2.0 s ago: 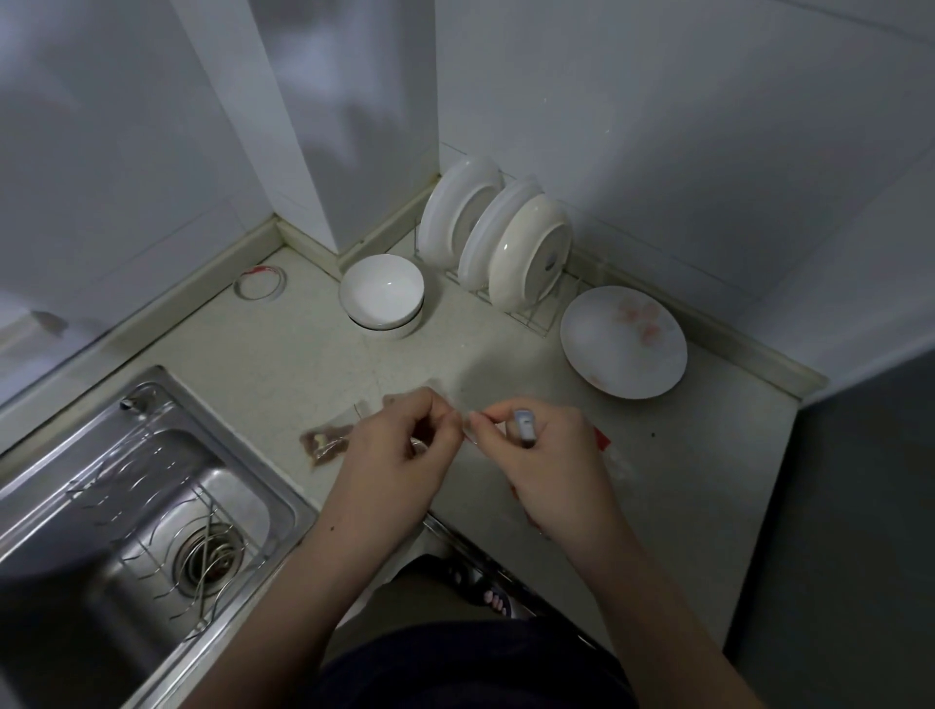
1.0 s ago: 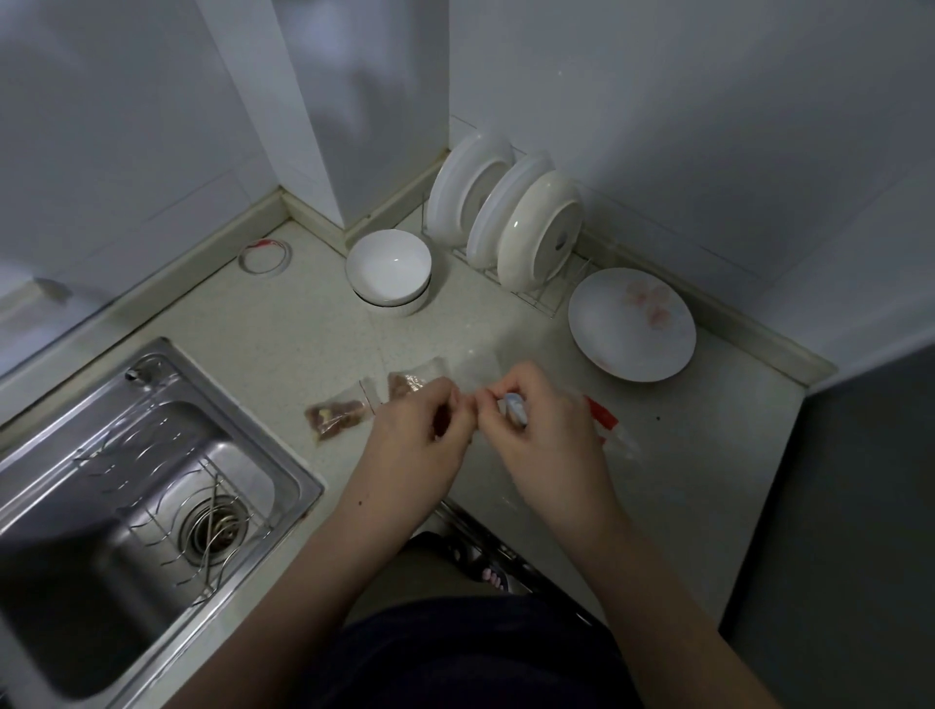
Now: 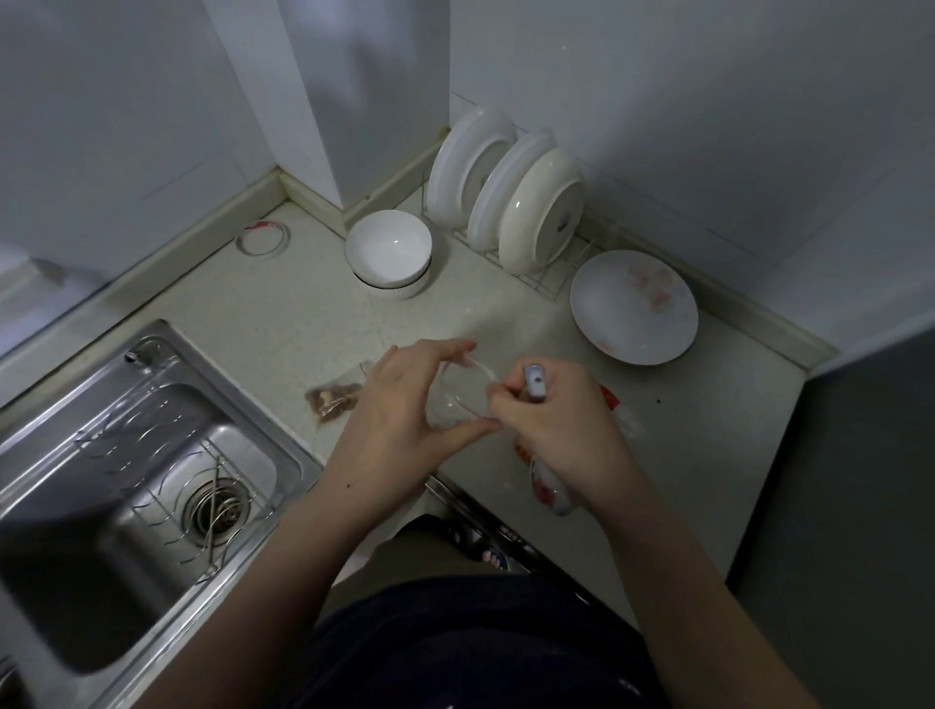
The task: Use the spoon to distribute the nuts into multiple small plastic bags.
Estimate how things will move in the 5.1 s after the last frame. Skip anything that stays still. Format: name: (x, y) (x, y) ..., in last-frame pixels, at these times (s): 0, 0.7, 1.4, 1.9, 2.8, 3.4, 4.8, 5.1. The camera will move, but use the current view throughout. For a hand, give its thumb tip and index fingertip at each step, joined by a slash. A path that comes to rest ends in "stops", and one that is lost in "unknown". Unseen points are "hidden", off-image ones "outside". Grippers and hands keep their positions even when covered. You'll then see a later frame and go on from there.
white ceramic soup spoon: (545, 465) (591, 374) (575, 431) (573, 455) (606, 390) (618, 352) (578, 357) (527, 409)
large clear nut bag with red and orange print: (612, 412) (612, 412) (590, 430) (592, 451) (574, 404) (541, 401) stops
small clear zip bag: (463, 395) (463, 423) (467, 450) (468, 465) (485, 439) (513, 431) (471, 415) (468, 423)
left hand: (506, 425)/(476, 347) (499, 454)/(481, 385) (501, 476)/(480, 397) (501, 490)/(485, 428) (517, 453)/(508, 446) (538, 452)/(532, 410) (506, 430)/(486, 394) (502, 444)/(485, 408)
right hand: (491, 387)/(519, 412) (614, 331)/(602, 352) (602, 453)/(597, 440) (602, 450)/(601, 456) (647, 382)/(658, 402) (672, 351)/(674, 370) (600, 352)/(606, 362) (562, 378)/(565, 395)

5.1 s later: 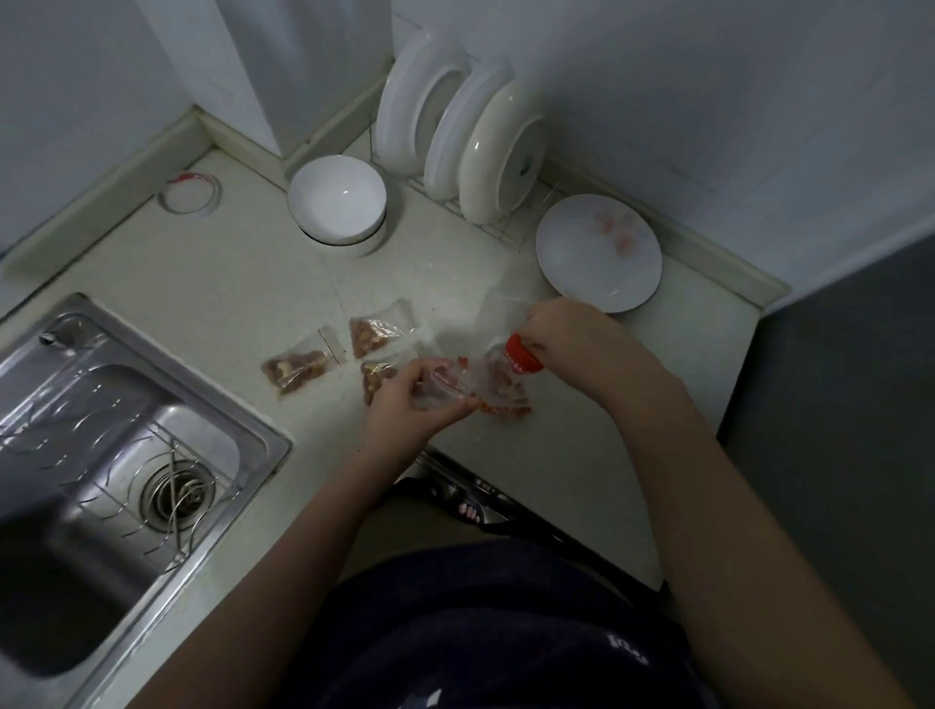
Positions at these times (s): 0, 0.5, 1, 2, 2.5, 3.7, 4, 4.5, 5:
white ceramic soup spoon: (501, 365) (503, 363) (541, 387) (652, 377) (627, 347) (601, 367) (563, 386) (567, 391) (571, 395)
large clear nut bag with red and orange print: (504, 361) (507, 359) (547, 383) (585, 370) (567, 376) (567, 376) (567, 376) (559, 383) (592, 398)
small clear zip bag: (441, 384) (429, 386) (451, 405) (487, 415) (508, 397) (493, 391) (482, 393) (473, 391) (477, 401)
left hand: (478, 403)/(458, 367) (463, 405)/(445, 368) (478, 425)/(464, 389) (520, 416)/(507, 416) (533, 418)/(526, 384) (529, 411)/(519, 368) (513, 418)/(505, 375) (502, 412)/(495, 372) (506, 421)/(500, 385)
right hand: (535, 331)/(539, 348) (546, 351)/(538, 359) (567, 382)/(576, 385) (702, 375)/(711, 385) (679, 347)/(700, 374) (623, 366)/(620, 367) (593, 378)/(578, 376) (603, 374)/(587, 370) (588, 388)/(594, 399)

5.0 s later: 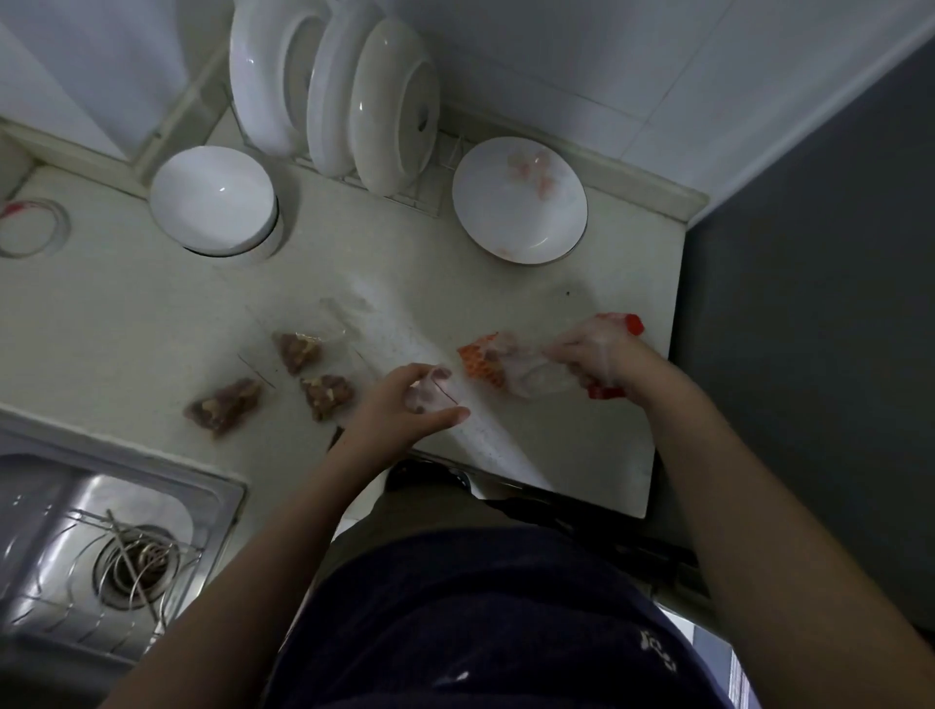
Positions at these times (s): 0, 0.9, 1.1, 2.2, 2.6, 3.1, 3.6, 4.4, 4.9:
white ceramic soup spoon: (526, 360) (593, 348) (608, 323) (564, 310) (549, 339) (542, 315) (541, 348) (542, 284) (502, 307)
large clear nut bag with red and orange print: (548, 361) (543, 361) (535, 344) (488, 319) stops
small clear zip bag: (432, 393) (448, 395) (452, 392) (489, 365) (483, 373) (487, 375) (478, 365) (446, 372) (380, 371)
left hand: (467, 407)/(453, 369) (480, 381)/(462, 389) (487, 393)/(467, 397) (529, 391)/(503, 353) (523, 396)/(503, 359) (524, 396)/(505, 357) (515, 388)/(491, 348) (484, 387)/(461, 350) (419, 372)/(400, 351)
right hand: (542, 349)/(550, 359) (635, 336)/(633, 348) (658, 318)/(652, 325) (616, 302)/(606, 328) (595, 338)/(605, 348) (599, 315)/(583, 326) (591, 326)/(588, 364) (599, 290)/(589, 266) (523, 298)/(524, 317)

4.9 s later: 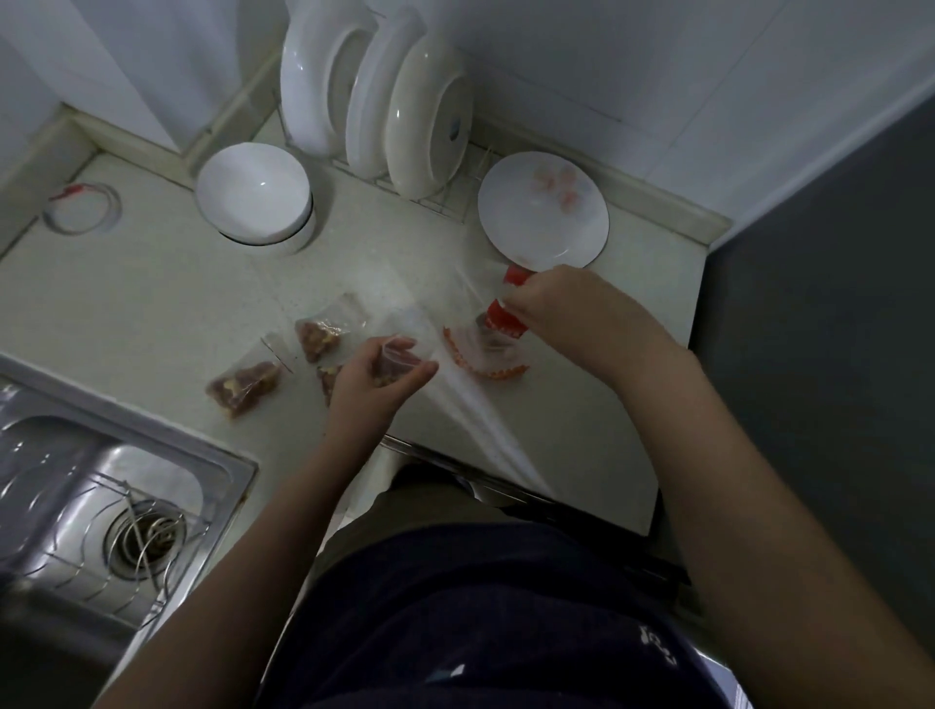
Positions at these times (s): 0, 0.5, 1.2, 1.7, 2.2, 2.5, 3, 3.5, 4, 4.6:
white ceramic soup spoon: (517, 307) (490, 323) (512, 339) (511, 368) (521, 360) (521, 375) (513, 400) (586, 356) (648, 312) (603, 287)
large clear nut bag with red and orange print: (488, 322) (489, 320) (533, 349) (538, 364) (545, 373) (544, 385) (533, 393) (528, 350) (550, 316) (537, 272)
small clear zip bag: (394, 361) (404, 371) (429, 375) (435, 383) (454, 393) (449, 397) (423, 392) (422, 390) (462, 381) (519, 331)
left hand: (433, 365)/(416, 344) (436, 381)/(420, 358) (456, 382)/(448, 370) (460, 390)/(456, 380) (478, 402)/(475, 397) (472, 401)/(468, 405) (448, 375)/(447, 383) (447, 373)/(444, 384) (493, 363)/(480, 383) (556, 349)/(557, 322)
right hand: (538, 300)/(538, 318) (528, 295)/(523, 302) (549, 365)/(541, 344) (546, 382)/(533, 367) (563, 377)/(548, 350) (550, 388)/(542, 381) (542, 397)/(539, 403) (637, 353)/(617, 361) (705, 323)/(687, 328) (659, 297)/(637, 319)

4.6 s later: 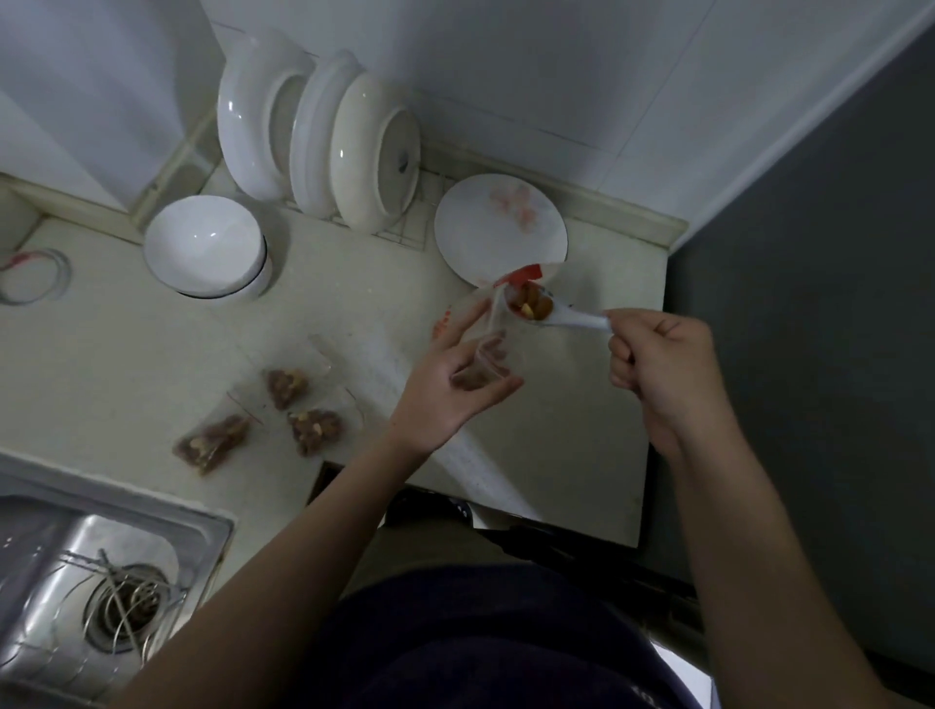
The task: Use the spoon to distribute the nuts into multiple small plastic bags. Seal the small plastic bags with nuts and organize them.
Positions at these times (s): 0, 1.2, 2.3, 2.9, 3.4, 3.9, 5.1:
white ceramic soup spoon: (557, 311) (548, 294) (547, 379) stops
large clear nut bag with red and orange print: (489, 304) (451, 276) (461, 285) stops
small clear zip bag: (479, 363) (450, 333) (463, 393) (497, 391) (500, 392) (501, 399) (507, 396)
left hand: (517, 378)/(516, 350) (471, 337)/(451, 309) (490, 402)/(465, 371) (447, 369)/(471, 364) (439, 375)/(444, 370) (455, 376)/(457, 372) (476, 384)/(474, 388)
right hand: (612, 317)/(594, 339) (615, 300)/(602, 327) (526, 365)/(516, 386) (511, 375)/(504, 365) (509, 373)/(505, 369) (500, 378)/(502, 378) (511, 385)/(511, 388)

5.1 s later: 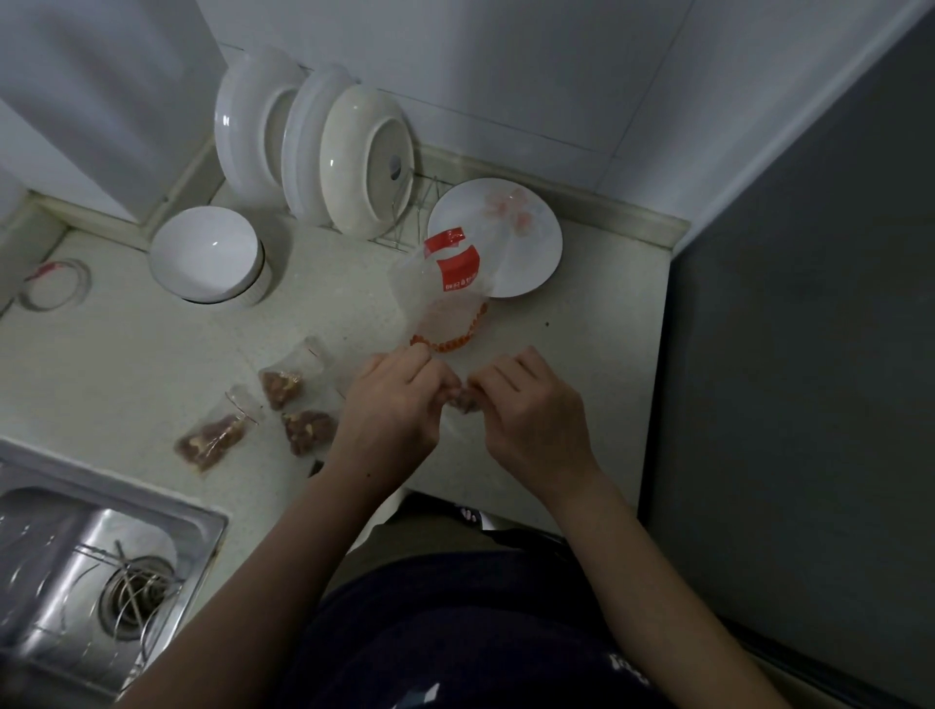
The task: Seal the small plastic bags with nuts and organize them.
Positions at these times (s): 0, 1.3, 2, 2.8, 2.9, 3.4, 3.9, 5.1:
small clear zip bag: (463, 398) (450, 428) (479, 431) (470, 427) stops
small clear zip bag: (311, 428) (311, 428) (318, 413) (318, 413) (323, 431) (322, 455) (308, 463) (312, 469)
left hand: (449, 386)/(446, 390) (432, 428)/(421, 428) (336, 408)/(317, 377) (337, 404)/(340, 402) (343, 413)/(347, 411) (317, 443)/(319, 444) (324, 442)/(321, 446) (320, 464)/(322, 456)
right hand: (484, 387)/(484, 391) (471, 420)/(480, 422) (498, 417)/(504, 423) (387, 424)/(385, 398) (383, 421)/(385, 421) (385, 422)/(385, 433) (371, 425)/(372, 434) (370, 433)/(372, 438)

